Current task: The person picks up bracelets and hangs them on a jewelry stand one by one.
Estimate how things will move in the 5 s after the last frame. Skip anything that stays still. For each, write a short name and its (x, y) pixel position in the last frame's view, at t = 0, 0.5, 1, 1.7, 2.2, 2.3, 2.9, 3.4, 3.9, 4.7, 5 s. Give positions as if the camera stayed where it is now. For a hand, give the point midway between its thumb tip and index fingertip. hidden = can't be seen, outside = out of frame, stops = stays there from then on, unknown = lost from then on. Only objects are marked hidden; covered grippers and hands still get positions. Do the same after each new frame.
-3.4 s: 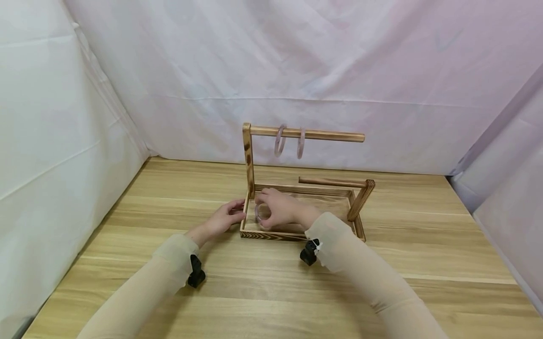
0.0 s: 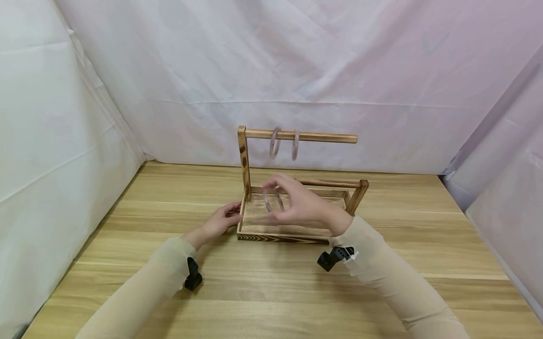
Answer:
translucent lavender bangle bracelet: (273, 202) (280, 196) (289, 190) (300, 182) (309, 176) (310, 176) (326, 169) (344, 164) (359, 157) (365, 149) (365, 147)
right hand: (266, 203) (274, 196) (285, 189) (297, 182) (306, 177) (308, 176) (325, 166) (343, 159) (361, 153) (367, 141) (365, 138)

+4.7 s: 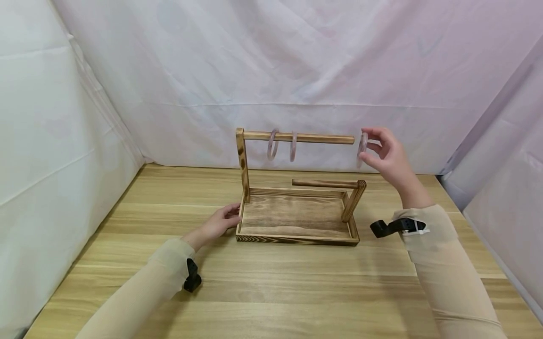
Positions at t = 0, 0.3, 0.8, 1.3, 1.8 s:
translucent lavender bangle bracelet: (361, 150) (361, 148) (359, 145) (356, 142) (354, 139)
right hand: (363, 142) (362, 139) (360, 135) (356, 132) (353, 130)

